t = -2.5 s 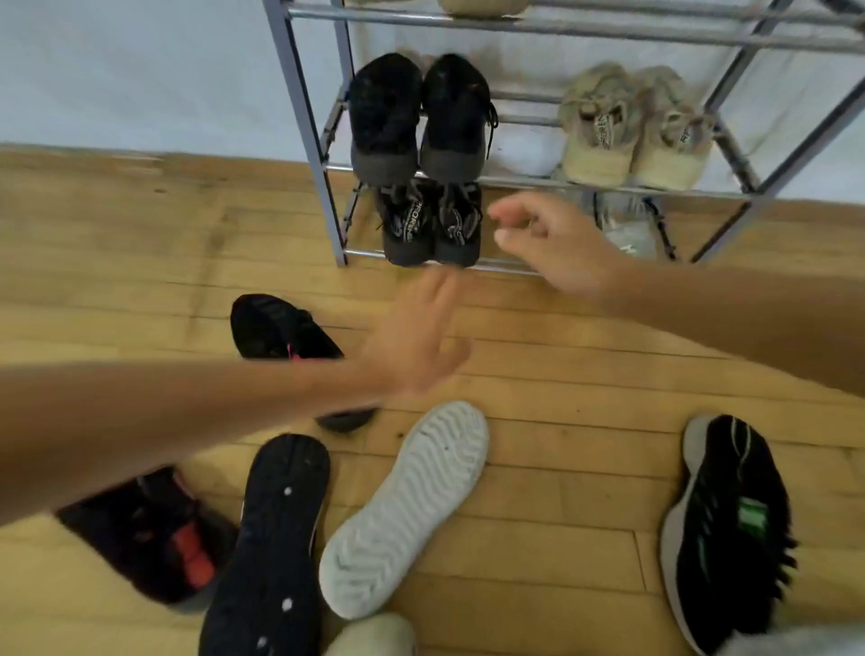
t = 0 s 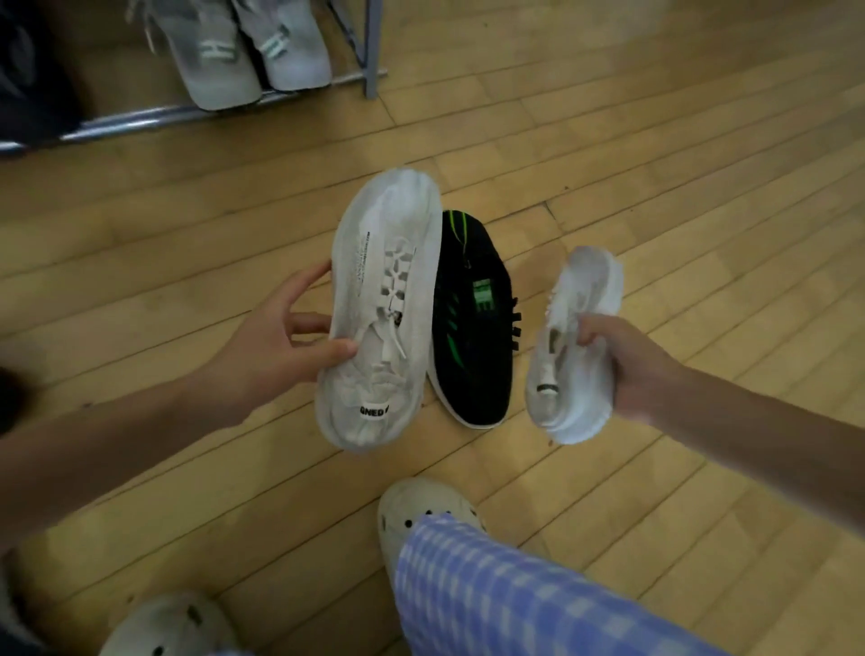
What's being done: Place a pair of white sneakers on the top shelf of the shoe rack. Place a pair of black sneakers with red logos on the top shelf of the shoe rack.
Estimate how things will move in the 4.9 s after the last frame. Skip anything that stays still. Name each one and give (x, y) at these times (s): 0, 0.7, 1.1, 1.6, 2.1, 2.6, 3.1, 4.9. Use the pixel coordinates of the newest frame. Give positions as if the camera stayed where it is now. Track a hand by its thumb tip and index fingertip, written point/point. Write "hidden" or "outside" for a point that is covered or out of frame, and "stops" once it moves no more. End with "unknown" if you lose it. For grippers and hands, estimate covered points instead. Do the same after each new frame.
white sneaker: (381, 308) (245, 211) hidden hidden outside stops
white sneaker: (574, 345) (387, 224) outside outside outside hidden hidden hidden
black sneaker with red logos: outside outside outside outside outside outside outside (131, 242)
black sneaker with red logos: outside outside outside outside outside outside outside (276, 357)
left hand: (362, 348)/(341, 256) (233, 259)/(185, 159) unknown
right hand: (555, 342)/(538, 334) (409, 253)/(354, 229) outside unknown

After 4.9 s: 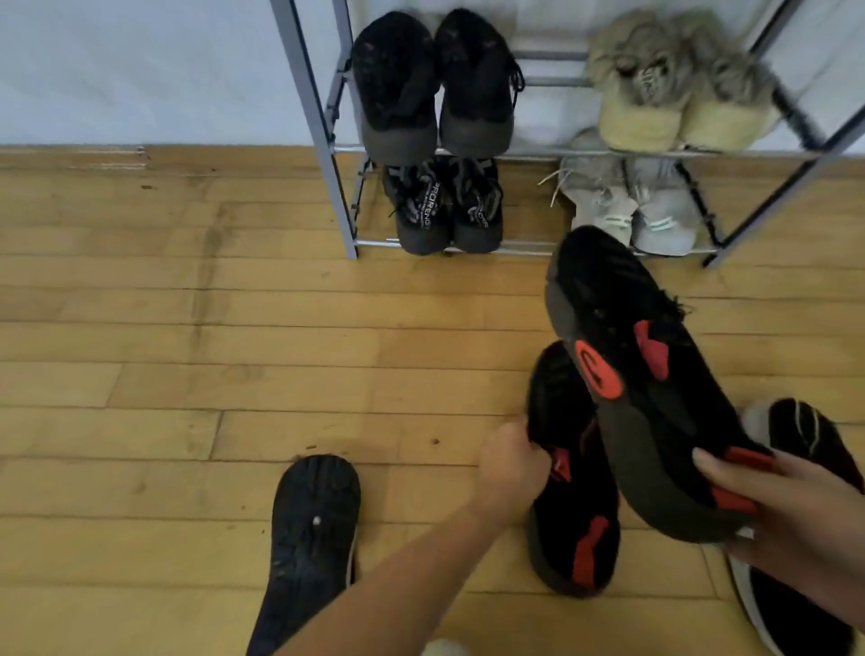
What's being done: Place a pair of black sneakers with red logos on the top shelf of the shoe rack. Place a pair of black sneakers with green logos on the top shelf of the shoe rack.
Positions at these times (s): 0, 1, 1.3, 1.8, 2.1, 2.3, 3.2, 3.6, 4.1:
black sneaker with red logos: (655, 385) (566, 455) (648, 327) hidden hidden outside hidden hidden hidden
black sneaker with red logos: (573, 467) (481, 457) (526, 339) hidden hidden outside hidden hidden hidden
black sneaker with green logos: (308, 555) (308, 555) (308, 555) hidden hidden hidden (327, 577) (318, 608) (332, 588)
black sneaker with green logos and tongue label: (800, 521) (800, 521) (800, 521) hidden hidden hidden (816, 545) (803, 535) (807, 537)
left hand: (533, 456)/(545, 453) (460, 471)/(459, 423) (479, 369)/(471, 292) unknown
right hand: (676, 481)/(643, 427) (580, 490)/(590, 480) (666, 376)/(684, 357) unknown

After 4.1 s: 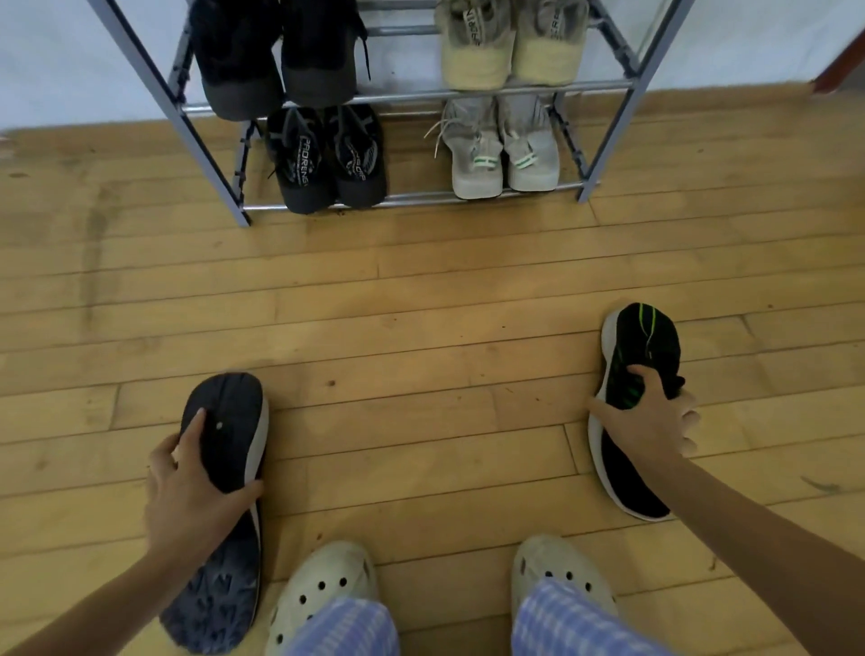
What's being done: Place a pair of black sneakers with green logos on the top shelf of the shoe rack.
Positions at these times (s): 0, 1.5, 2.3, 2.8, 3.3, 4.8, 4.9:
black sneaker with green logos: (220, 511) (411, 363) (434, 375) (434, 375) (447, 399) (329, 339) (327, 342)
black sneaker with green logos and tongue label: (638, 410) (524, 392) (525, 373) (493, 348) (465, 326) (418, 345) (419, 348)
left hand: (258, 483)/(196, 410) (393, 365)/(374, 327) (467, 335)/(524, 280) unknown
right hand: (589, 403)/(631, 372) (486, 399)/(523, 353) (475, 390)/(489, 364) (389, 380)/(370, 393) (451, 414)/(447, 424) (439, 318)/(453, 302) (454, 338)/(475, 328)

